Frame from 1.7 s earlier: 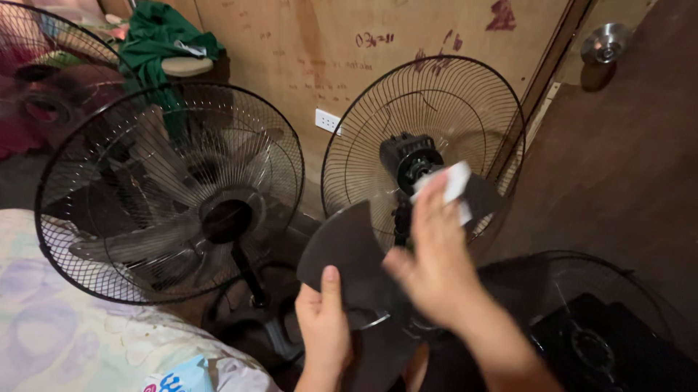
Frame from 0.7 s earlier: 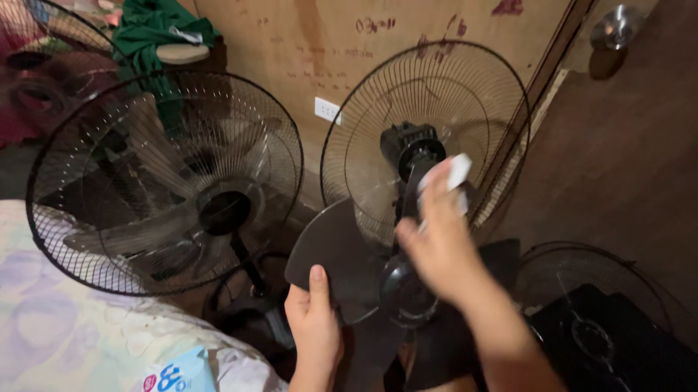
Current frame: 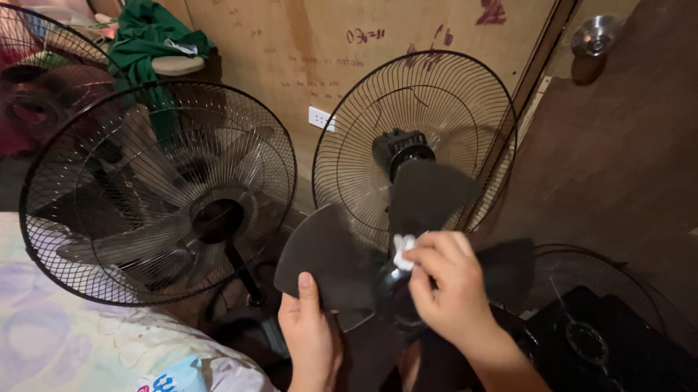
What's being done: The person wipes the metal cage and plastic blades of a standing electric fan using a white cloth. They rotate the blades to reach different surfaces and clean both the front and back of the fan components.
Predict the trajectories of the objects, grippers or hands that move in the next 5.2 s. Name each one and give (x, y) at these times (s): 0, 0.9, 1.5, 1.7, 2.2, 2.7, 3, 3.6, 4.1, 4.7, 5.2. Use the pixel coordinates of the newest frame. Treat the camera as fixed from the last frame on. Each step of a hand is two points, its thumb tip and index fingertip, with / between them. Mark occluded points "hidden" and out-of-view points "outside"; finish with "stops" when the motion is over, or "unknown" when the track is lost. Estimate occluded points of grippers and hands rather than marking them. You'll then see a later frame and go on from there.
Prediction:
black five-blade fan propeller: (407, 292) (412, 299) (430, 284) (437, 283) (428, 265) (420, 288) (429, 289) (444, 293) (447, 294) (409, 273) (412, 254)
white cloth: (405, 252) (403, 274) (489, 215) (377, 276) (373, 276) (456, 264) (385, 304) (385, 285) (345, 270) (409, 266) (427, 261)
left hand: (302, 278)/(312, 258) (314, 277)/(324, 259) (317, 279)/(332, 262) (344, 271)/(350, 252) (333, 275)/(342, 255) (330, 282)/(338, 264) (338, 279)/(357, 274) (358, 287)/(367, 311) (327, 303)/(354, 274) (297, 281)/(324, 280) (297, 285)/(323, 275)
right hand: (421, 266)/(411, 255) (416, 291)/(410, 276) (512, 213)/(513, 202) (390, 270)/(384, 255) (378, 295)/(390, 251) (469, 269)/(468, 258) (388, 311)/(385, 294) (390, 290)/(387, 278) (357, 298)/(336, 267) (421, 296)/(404, 276) (423, 288)/(418, 255)

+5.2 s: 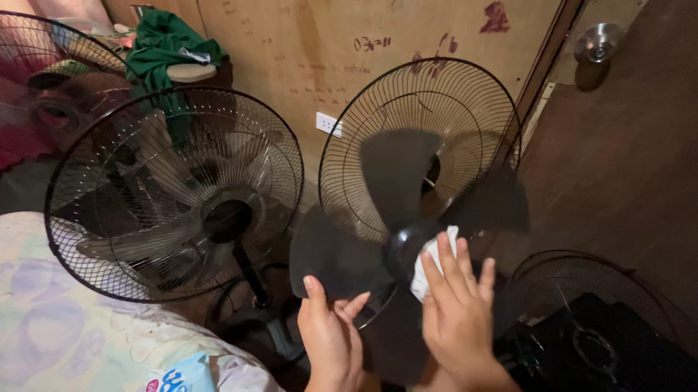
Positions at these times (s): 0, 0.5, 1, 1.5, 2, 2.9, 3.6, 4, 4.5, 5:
black five-blade fan propeller: (419, 256) (415, 260) (429, 271) (424, 264) (419, 264) (418, 269) (411, 253) (414, 253) (462, 230) (456, 235)
white cloth: (433, 262) (434, 258) (448, 245) (432, 241) (426, 252) (383, 253) (464, 228) (477, 289) (511, 230) (504, 232)
left hand: (306, 283)/(332, 275) (301, 292)/(328, 280) (318, 289)/(338, 276) (311, 287)/(332, 269) (306, 281)/(328, 265) (303, 290)/(327, 272) (297, 282)/(323, 275) (312, 250)/(334, 246) (385, 242)/(429, 239) (343, 266)/(386, 257)
right hand: (429, 289)/(425, 256) (428, 288)/(423, 261) (442, 277)/(441, 262) (425, 289)/(425, 253) (426, 294)/(417, 261) (391, 301)/(386, 262) (447, 269)/(461, 235) (463, 288)/(456, 283) (499, 279)/(509, 242) (508, 266)/(506, 244)

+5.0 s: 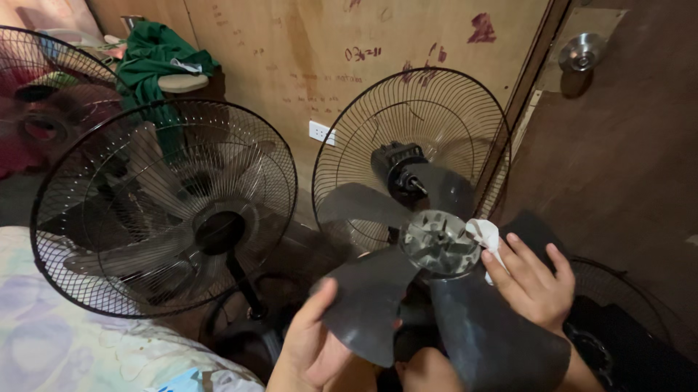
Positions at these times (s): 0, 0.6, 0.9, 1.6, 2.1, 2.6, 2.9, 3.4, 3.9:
black five-blade fan propeller: (440, 245) (443, 244) (438, 254) (437, 239) (421, 235) (425, 248) (425, 273) (425, 271) (420, 269)
white cloth: (485, 241) (379, 281) (382, 269) (470, 281) (477, 290) (515, 269) (522, 257) (514, 248) (503, 265)
left hand: (329, 278)/(372, 268) (348, 286)/(395, 278) (344, 299)/(381, 281) (338, 289)/(389, 278) (332, 295)/(377, 277) (295, 294)/(348, 278) (333, 300)/(323, 288) (315, 292)/(331, 279) (320, 302)/(337, 285)
right hand: (490, 274)/(488, 252) (365, 342)/(377, 285) (375, 328)/(375, 279) (451, 309)/(473, 274) (468, 298)/(491, 276) (520, 258)/(511, 254) (531, 244)/(518, 245) (517, 247)/(525, 242) (489, 290)/(515, 269)

